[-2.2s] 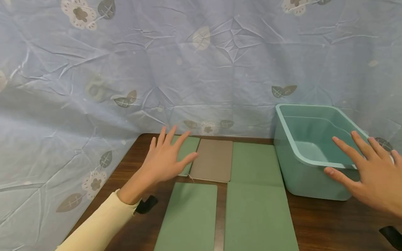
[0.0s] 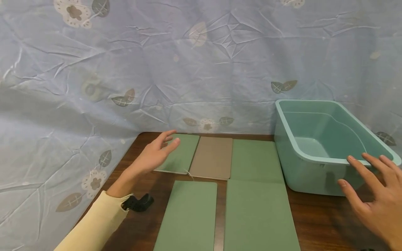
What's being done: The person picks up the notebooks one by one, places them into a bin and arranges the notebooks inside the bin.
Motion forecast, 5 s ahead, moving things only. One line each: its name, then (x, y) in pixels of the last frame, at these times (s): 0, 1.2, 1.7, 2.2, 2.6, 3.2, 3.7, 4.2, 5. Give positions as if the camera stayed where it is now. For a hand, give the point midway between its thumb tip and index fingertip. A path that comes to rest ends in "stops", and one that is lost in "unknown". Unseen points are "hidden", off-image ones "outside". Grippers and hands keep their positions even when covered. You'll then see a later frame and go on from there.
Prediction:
small green notebook: (179, 153) (179, 153) (179, 153) (179, 153) (179, 150) (179, 148) (179, 147) (178, 144) (213, 118)
left hand: (173, 135) (155, 139) (157, 138) (151, 137) (151, 144) (156, 151) (161, 149) (160, 143) (188, 117)

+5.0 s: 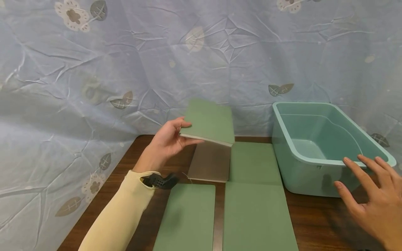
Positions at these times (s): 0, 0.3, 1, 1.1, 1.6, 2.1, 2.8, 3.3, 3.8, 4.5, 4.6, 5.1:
small green notebook: (209, 122) (217, 114) (220, 109) (222, 107) (232, 108) (255, 109) (286, 116) (300, 121) (314, 124) (315, 129) (315, 131) (312, 140)
left hand: (186, 119) (193, 110) (194, 107) (196, 107) (207, 107) (229, 109) (263, 114) (277, 120) (293, 121) (297, 125) (298, 126) unknown

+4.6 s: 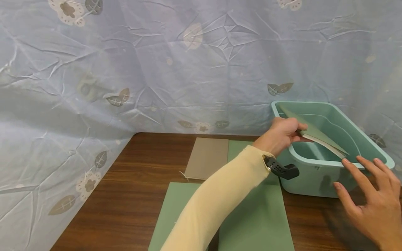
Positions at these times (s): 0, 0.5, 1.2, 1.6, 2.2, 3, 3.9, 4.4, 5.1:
small green notebook: (314, 132) (310, 141) (305, 153) stops

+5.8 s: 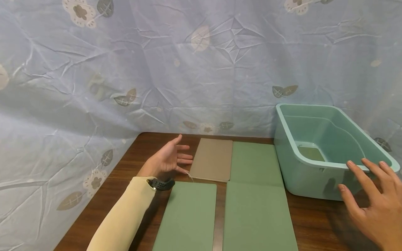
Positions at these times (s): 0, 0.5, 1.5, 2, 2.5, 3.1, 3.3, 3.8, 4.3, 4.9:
brown notebook: (212, 160) (212, 160) (213, 159) (212, 157) (212, 157) (209, 155) (206, 151) (202, 131) (208, 124) (217, 111)
left hand: (180, 141) (181, 141) (187, 143) (192, 153) (192, 151) (192, 149) (189, 146) (187, 131) (190, 124) (197, 114)

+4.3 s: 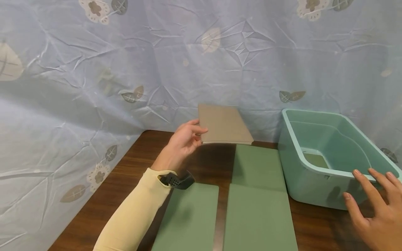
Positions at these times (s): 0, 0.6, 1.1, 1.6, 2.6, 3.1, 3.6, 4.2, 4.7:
brown notebook: (224, 125) (232, 114) (243, 111) (258, 110) (283, 117) (302, 125) (311, 129) (321, 133) (324, 138)
left hand: (197, 124) (204, 114) (213, 111) (228, 110) (258, 115) (278, 120) (287, 123) (298, 127) (303, 133)

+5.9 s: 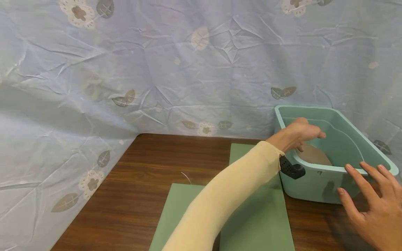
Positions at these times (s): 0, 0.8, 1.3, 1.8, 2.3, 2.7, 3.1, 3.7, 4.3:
left hand: (306, 129) (315, 121) (283, 130) (248, 127) (229, 124) (225, 125) (215, 129) (214, 135) (213, 141)

